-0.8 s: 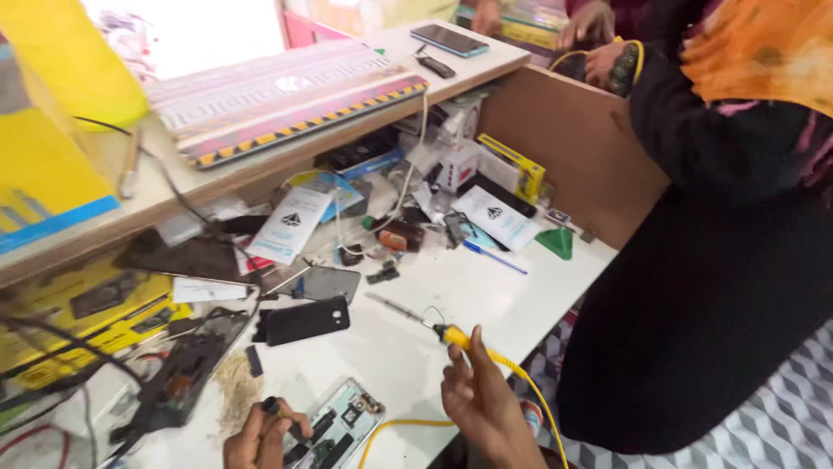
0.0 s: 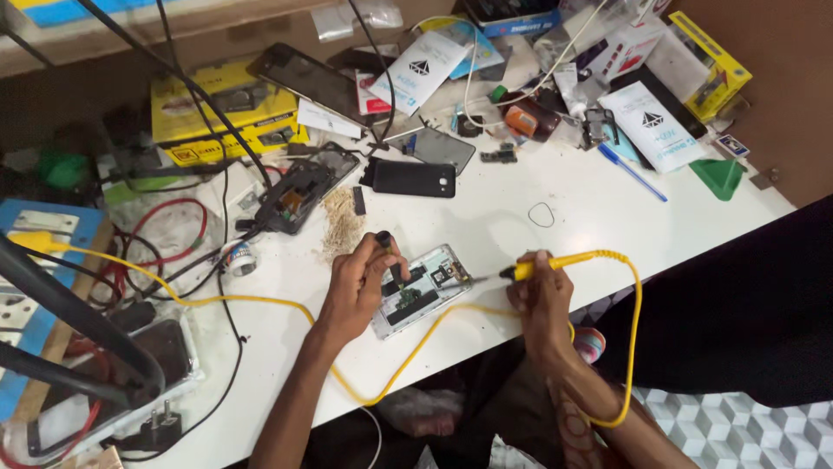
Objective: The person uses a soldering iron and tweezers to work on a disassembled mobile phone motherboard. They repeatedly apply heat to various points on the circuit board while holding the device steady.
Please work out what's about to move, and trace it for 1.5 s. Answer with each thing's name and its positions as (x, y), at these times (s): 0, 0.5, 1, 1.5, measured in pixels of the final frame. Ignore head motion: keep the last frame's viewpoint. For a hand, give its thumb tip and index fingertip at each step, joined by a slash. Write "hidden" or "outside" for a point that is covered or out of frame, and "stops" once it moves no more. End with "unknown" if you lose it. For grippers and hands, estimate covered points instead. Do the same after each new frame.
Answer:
yellow soldering iron: (521, 271) (527, 260) (530, 288) (510, 267)
right hand: (542, 252)/(521, 265) (550, 238)/(529, 253) (556, 268)/(538, 279) (529, 250)/(515, 261)

